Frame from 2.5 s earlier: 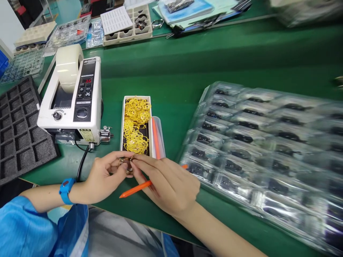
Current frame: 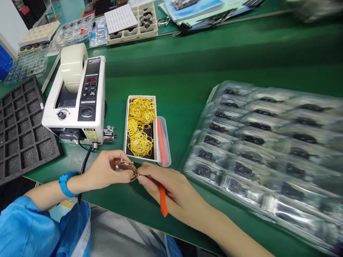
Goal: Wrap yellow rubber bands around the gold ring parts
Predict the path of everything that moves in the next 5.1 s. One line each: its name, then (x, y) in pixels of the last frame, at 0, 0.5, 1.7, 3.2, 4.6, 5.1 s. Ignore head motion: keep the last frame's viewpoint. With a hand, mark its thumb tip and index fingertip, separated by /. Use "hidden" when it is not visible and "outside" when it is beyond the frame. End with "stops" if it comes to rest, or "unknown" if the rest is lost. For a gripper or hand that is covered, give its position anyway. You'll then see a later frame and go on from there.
orange plastic stick: (162, 194) (166, 186) (206, 166) (173, 165) hidden (176, 73)
gold watch case: (126, 171) (128, 166) (151, 150) (142, 166) hidden (167, 88)
left hand: (134, 177)/(128, 171) (144, 172)/(133, 170) (64, 141)/(66, 145) (141, 171)/(128, 177) (5, 118)/(12, 121) outside
right hand: (139, 175)/(139, 186) (139, 168)/(147, 187) (154, 166)/(157, 165) (158, 170)/(152, 176) unknown

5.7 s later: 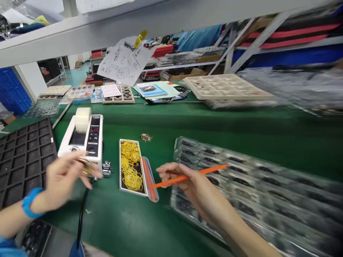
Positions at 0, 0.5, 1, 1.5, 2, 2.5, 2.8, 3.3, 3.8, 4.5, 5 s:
orange plastic stick: (190, 176) (175, 200) (170, 229) (174, 219) (189, 219) (191, 229) (153, 207) (161, 204) (193, 196) outside outside
gold watch case: (87, 168) (132, 178) (133, 180) (140, 186) (135, 188) (133, 192) (137, 191) (139, 192) (126, 176) (134, 181) (135, 182)
left hand: (76, 155)/(78, 148) (129, 180)/(132, 166) (130, 181)/(133, 168) (140, 190)/(141, 176) (140, 191)/(138, 181) (143, 196)/(139, 191) (141, 202)/(142, 182) (134, 201)/(140, 182) (125, 183)/(123, 166) (132, 184)/(122, 168) (134, 187)/(126, 171)
right hand: (176, 161)/(158, 174) (155, 193)/(145, 192) (154, 212)/(136, 208) (152, 201)/(141, 193) (161, 199)/(149, 195) (167, 203)/(152, 202) (143, 194)/(140, 196) (146, 198)/(147, 206) (161, 190)/(161, 195) outside outside

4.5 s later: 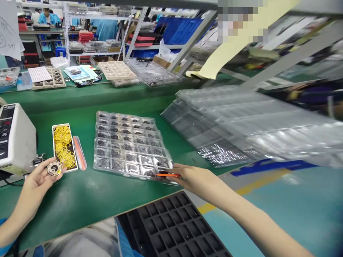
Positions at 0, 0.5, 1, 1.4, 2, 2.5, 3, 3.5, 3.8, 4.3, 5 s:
orange plastic stick: (168, 176) (170, 174) (125, 168) (77, 162) (77, 162) (72, 170) (75, 167) (77, 188) (76, 184) (76, 188) (76, 187)
gold watch case: (54, 168) (55, 170) (61, 174) (59, 175) (63, 174) (61, 174) (62, 176) (59, 178) (60, 178) (61, 180) (62, 180)
small round metal watch plate: (151, 173) (152, 175) (110, 174) (65, 172) (67, 173) hidden hidden hidden hidden hidden hidden
left hand: (58, 171)/(55, 158) (59, 172)/(57, 160) (64, 178)/(68, 164) (62, 180)/(66, 162) (64, 180)/(70, 162) (64, 172)/(67, 166) (64, 175)/(67, 171) (65, 178)/(57, 178) (66, 178)/(62, 174) (64, 182)/(66, 173) (65, 182)/(67, 173)

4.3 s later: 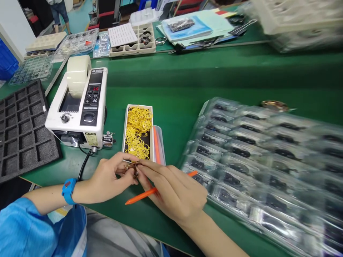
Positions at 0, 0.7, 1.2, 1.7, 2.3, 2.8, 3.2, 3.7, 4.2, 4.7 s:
orange plastic stick: (157, 190) (157, 189) (188, 182) (161, 192) (159, 194) (170, 182) (165, 174) (168, 176) (169, 177) (167, 172)
gold watch case: (132, 167) (132, 167) (132, 171) (128, 168) (129, 165) (133, 164) (133, 161) (136, 158) (135, 160) (134, 165)
left hand: (135, 171)/(139, 162) (135, 171)/(138, 162) (144, 169)/(130, 165) (136, 177)/(128, 171) (139, 172)/(132, 171) (142, 164)/(129, 171) (128, 160)/(136, 160) (75, 147)/(84, 150) (66, 145)/(80, 149) (83, 146)/(83, 155)
right hand: (140, 169)/(136, 169) (139, 167)/(136, 170) (154, 164)/(148, 165) (139, 171)/(144, 185) (139, 171)/(142, 184) (145, 166)/(151, 189) (141, 161)/(140, 179) (137, 168)/(142, 176) (138, 170)/(141, 178) (144, 172)/(141, 179)

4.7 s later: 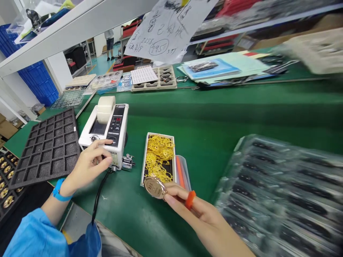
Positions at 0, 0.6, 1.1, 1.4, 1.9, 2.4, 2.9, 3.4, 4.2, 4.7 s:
orange plastic stick: (190, 200) (190, 197) (190, 199) (191, 198) (190, 198) (190, 198) (188, 198) (189, 201) (167, 200) (165, 126)
gold watch case: (155, 187) (160, 189) (159, 188) (159, 188) (158, 188) (157, 188) (157, 184) (152, 193) (137, 200) (161, 121)
left hand: (110, 160)/(109, 167) (159, 196)/(145, 202) (157, 194)/(147, 203) (157, 193)/(147, 202) (154, 193)/(141, 198) (154, 194)/(141, 199) (147, 180)/(142, 185) (169, 209)/(172, 199) (161, 225)/(161, 206) (64, 173)/(63, 166)
right hand: (164, 194)/(163, 205) (170, 192)/(165, 204) (170, 192)/(169, 208) (169, 194)/(167, 208) (169, 193)/(166, 208) (167, 194)/(167, 208) (168, 190)/(164, 204) (166, 198)/(162, 210) (150, 200)/(137, 196) (165, 126)/(163, 130)

